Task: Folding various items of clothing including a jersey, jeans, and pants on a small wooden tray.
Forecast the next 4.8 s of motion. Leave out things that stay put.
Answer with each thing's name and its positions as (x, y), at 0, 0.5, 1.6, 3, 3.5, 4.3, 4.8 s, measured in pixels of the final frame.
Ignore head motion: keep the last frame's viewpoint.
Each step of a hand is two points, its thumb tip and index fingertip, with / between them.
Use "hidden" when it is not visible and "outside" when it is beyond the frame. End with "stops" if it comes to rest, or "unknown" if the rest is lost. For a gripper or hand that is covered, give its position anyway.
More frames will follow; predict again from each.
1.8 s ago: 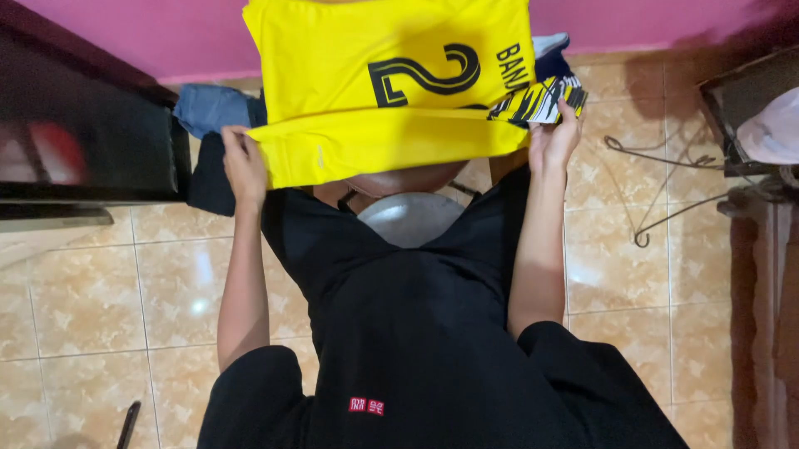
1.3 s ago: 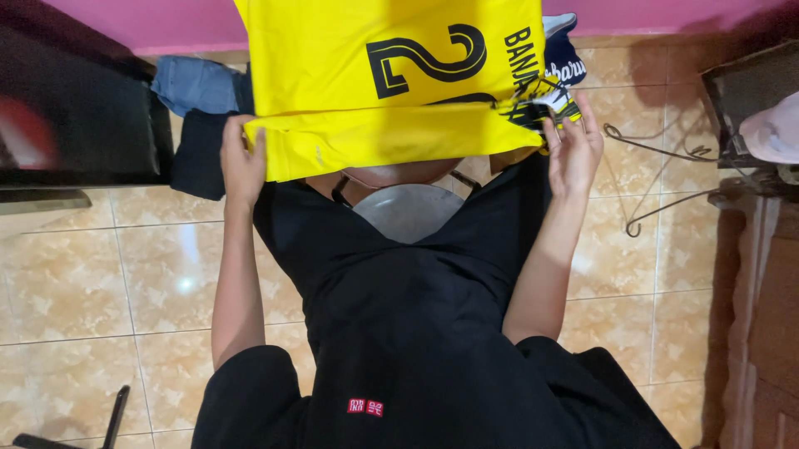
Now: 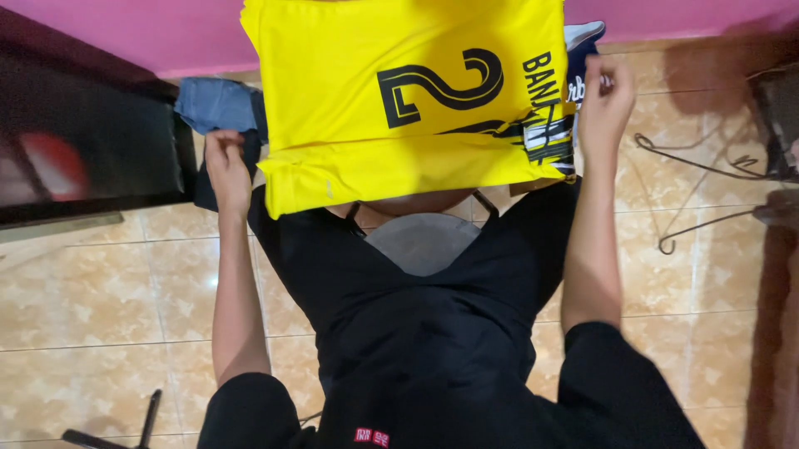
yellow jersey with black print: (412, 106) (423, 93) (417, 136) (451, 134) (460, 140) (462, 141) (505, 119)
left hand: (228, 146)/(236, 139) outside (257, 143)/(248, 137) (350, 170)/(323, 140) (406, 151)/(418, 142) (380, 191)/(377, 189) (460, 210)/(457, 196)
right hand: (593, 61)/(587, 66) outside (578, 73)/(584, 66) (432, 151)/(426, 144) (428, 137)/(447, 128) (378, 231)/(401, 163) (484, 153)/(482, 143)

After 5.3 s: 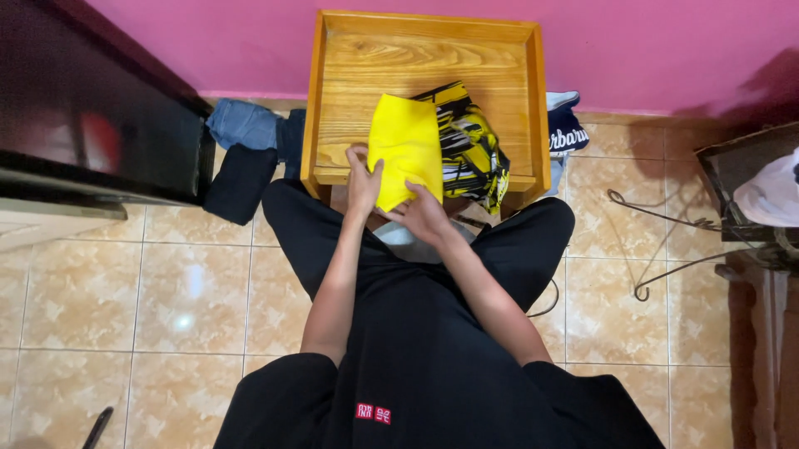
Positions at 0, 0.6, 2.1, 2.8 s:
yellow jersey with black print: (431, 150) (449, 136) (475, 164) (637, 88)
left hand: (382, 161)/(365, 151) (454, 156)/(465, 137) (459, 167)/(451, 133) (428, 152)/(430, 139)
right hand: (406, 176)/(391, 177) (497, 156)/(504, 144) (502, 174)/(479, 164) (626, 91)/(636, 92)

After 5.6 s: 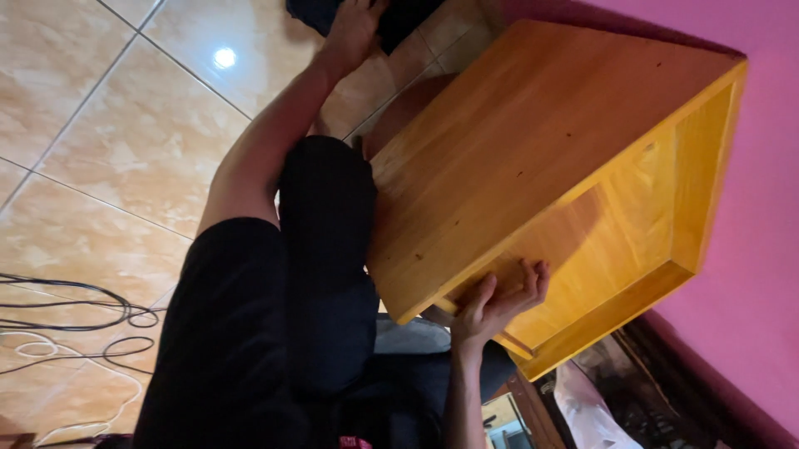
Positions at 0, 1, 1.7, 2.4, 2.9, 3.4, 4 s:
dark blue jeans: (381, 12) (376, 9) (347, 65) outside (570, 420) (538, 365) outside
left hand: (374, 38)/(383, 10) (395, 65)/(395, 54) (260, 116)/(238, 119) outside (437, 415)/(489, 394) (423, 323)/(460, 335) (454, 431)/outside
right hand: (497, 279)/(523, 265) (500, 277)/(528, 264) (501, 305)/(534, 297) outside/(615, 443) outside/(622, 409) (598, 388)/(593, 368) outside

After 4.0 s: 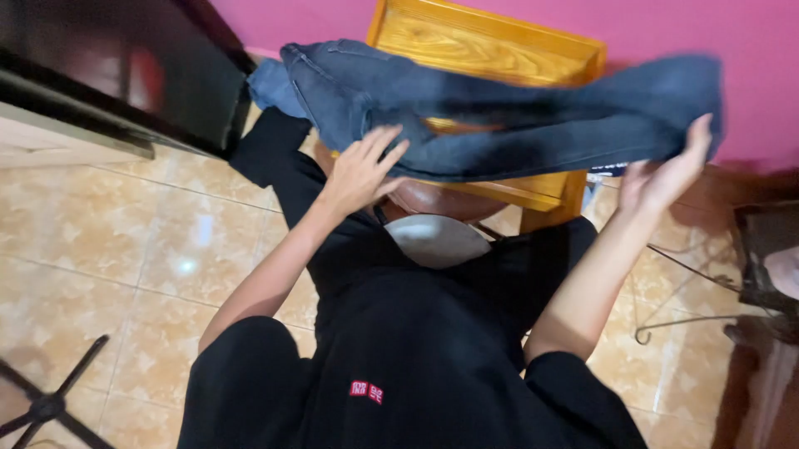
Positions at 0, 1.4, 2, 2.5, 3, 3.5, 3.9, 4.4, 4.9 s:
dark blue jeans: (487, 118) (462, 144) (439, 129) (445, 181) (464, 134) (457, 142) (470, 140) (498, 149) (473, 145)
left hand: (396, 177)/(401, 139) (339, 89)/(352, 79) (240, 31)/outside (217, 35)/(217, 30) (430, 136)/(428, 105) (449, 163)/(448, 130) (448, 162)/(446, 131) (469, 174)/(470, 148) (550, 224)/(582, 195)
right hand: (698, 117)/(693, 99) (549, 187)/(559, 167) (536, 212)/(552, 182) (675, 214)/(681, 207) (619, 194)/(618, 202) (571, 190)/(551, 204) (599, 186)/(581, 186) (621, 189)/(641, 193) (586, 222)/(597, 180)

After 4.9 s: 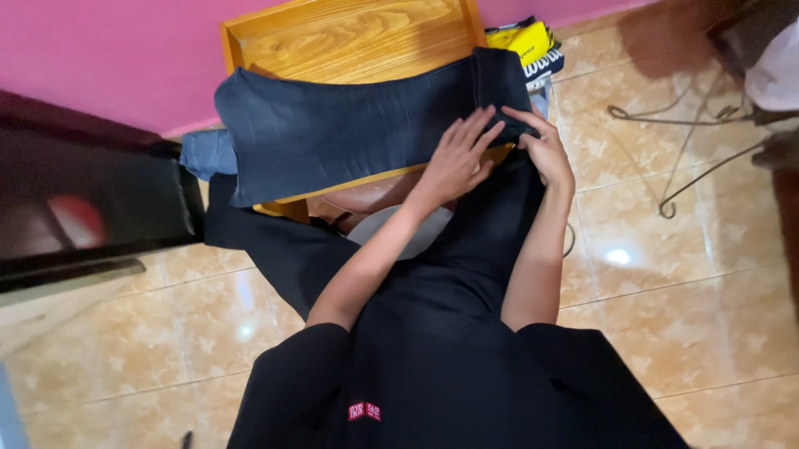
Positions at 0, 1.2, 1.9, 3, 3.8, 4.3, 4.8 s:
dark blue jeans: (375, 127) (325, 129) (312, 138) (310, 128) (322, 130) (300, 139) (291, 138)
left hand: (490, 163)/(501, 122) (425, 148)/(410, 126) (428, 176)/(391, 151) (412, 139)/(413, 145) (440, 146)/(452, 157) (438, 178)/(391, 152) (376, 156)/(366, 166)
right hand: (524, 144)/(512, 97) (427, 125)/(427, 102) (394, 112)/(413, 67) (396, 110)/(411, 98) (459, 110)/(473, 97) (382, 114)/(402, 81) (387, 111)/(397, 116)

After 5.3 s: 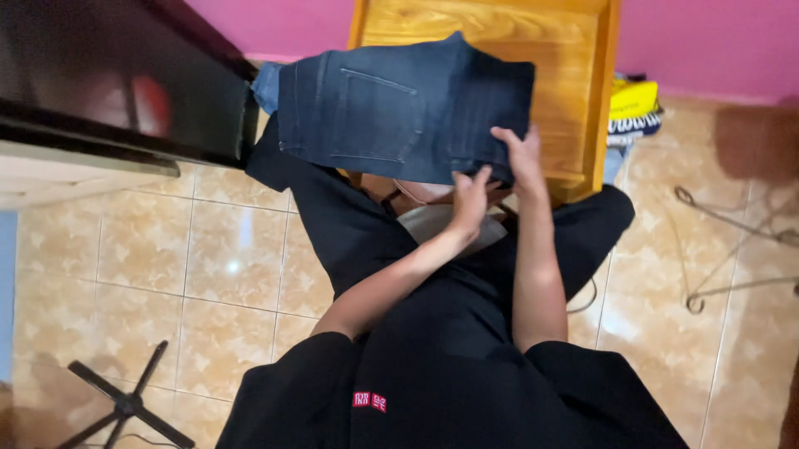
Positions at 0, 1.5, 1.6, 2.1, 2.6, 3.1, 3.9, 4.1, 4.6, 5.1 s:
dark blue jeans: (406, 110) (436, 95) (429, 90) (378, 69) (412, 100) (434, 124) (582, 94) (639, 114) (614, 86) (646, 57)
left hand: (493, 161)/(471, 159) (469, 172)/(446, 123) (449, 151)/(426, 114) (349, 110)/(341, 127) (361, 108)/(356, 124) (395, 107)/(368, 113) (623, 119)/(621, 92) (602, 155)/(611, 134) (482, 175)/(484, 167) (345, 90)/(347, 96)
right hand: (488, 122)/(511, 114) (494, 114)/(514, 107) (483, 104)/(503, 87) (346, 82)/(350, 48) (435, 63)/(459, 51) (468, 117)/(500, 111) (534, 129)/(585, 119) (632, 128)/(641, 131) (634, 96)/(631, 101) (672, 111)/(680, 104)

